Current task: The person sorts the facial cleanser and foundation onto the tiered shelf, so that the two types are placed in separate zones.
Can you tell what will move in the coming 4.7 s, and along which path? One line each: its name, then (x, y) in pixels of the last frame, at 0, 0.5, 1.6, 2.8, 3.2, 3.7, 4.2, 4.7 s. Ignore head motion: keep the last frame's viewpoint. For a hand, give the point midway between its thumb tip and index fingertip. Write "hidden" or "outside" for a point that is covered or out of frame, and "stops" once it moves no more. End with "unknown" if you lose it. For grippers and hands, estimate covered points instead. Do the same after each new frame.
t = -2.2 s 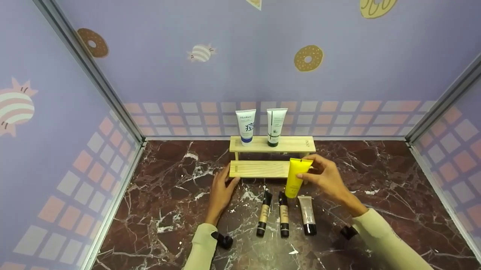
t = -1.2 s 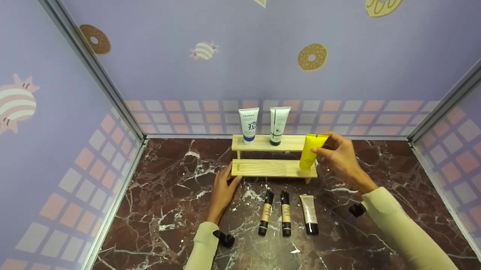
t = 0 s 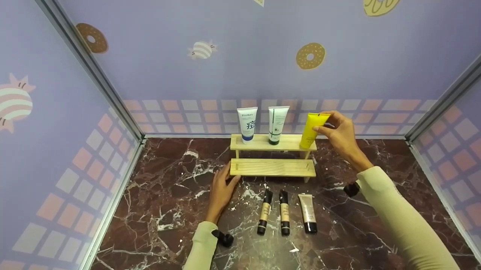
right hand: (313, 119) (310, 118) (312, 123) (314, 159) (312, 169) (308, 180) (306, 191) (305, 197)

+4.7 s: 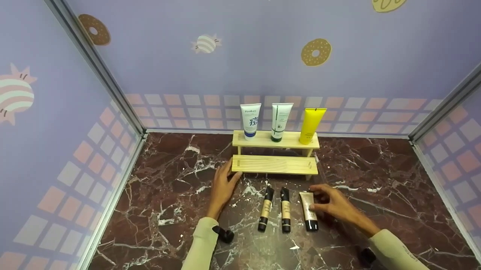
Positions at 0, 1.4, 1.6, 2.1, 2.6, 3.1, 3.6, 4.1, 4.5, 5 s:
beige foundation tube with black cap: (309, 211) (310, 209) (311, 205) (309, 196) (309, 187) (305, 182) (298, 173) (288, 165) (278, 162) (269, 159)
right hand: (307, 195) (307, 197) (307, 194) (307, 184) (307, 175) (304, 168) (296, 162) (286, 153) (276, 149) (267, 147)

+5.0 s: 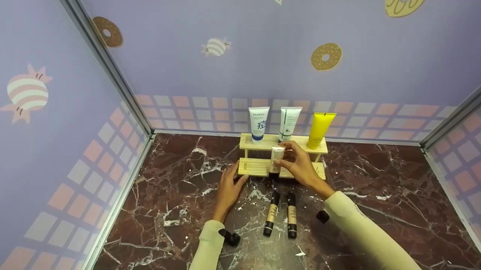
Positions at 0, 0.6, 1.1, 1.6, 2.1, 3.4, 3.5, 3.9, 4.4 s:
beige foundation tube with black cap: (276, 163) (267, 160) (260, 159) (256, 158) stops
right hand: (274, 151) (265, 149) (258, 150) (254, 150) (252, 149) (279, 158) (282, 160) (294, 168) (301, 182)

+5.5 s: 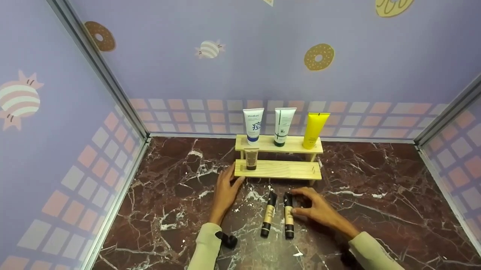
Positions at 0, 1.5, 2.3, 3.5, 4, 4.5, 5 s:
slim black and tan foundation tube: (289, 215) (291, 216) (299, 206) (303, 168) (292, 160) (283, 157) (280, 157)
right hand: (288, 198) (290, 198) (304, 189) (306, 156) (293, 147) (282, 144) (276, 145)

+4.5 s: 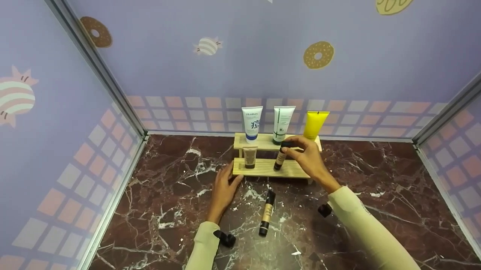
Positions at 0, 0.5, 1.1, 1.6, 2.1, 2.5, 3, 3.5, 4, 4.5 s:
right hand: (281, 143) (274, 143) (275, 144) (285, 150) (289, 168) (281, 184) (272, 193) (268, 196) (270, 199) (280, 198)

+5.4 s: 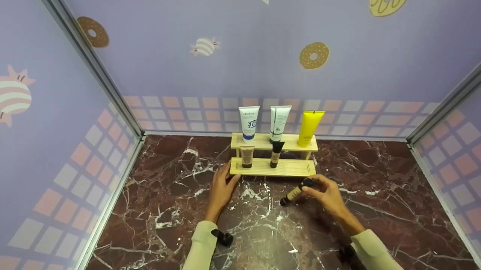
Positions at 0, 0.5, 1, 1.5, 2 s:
slim black and tan foundation tube: (295, 194) (306, 183) (311, 170) (310, 159) (307, 158)
right hand: (301, 183) (312, 172) (313, 158) (310, 147) (306, 147)

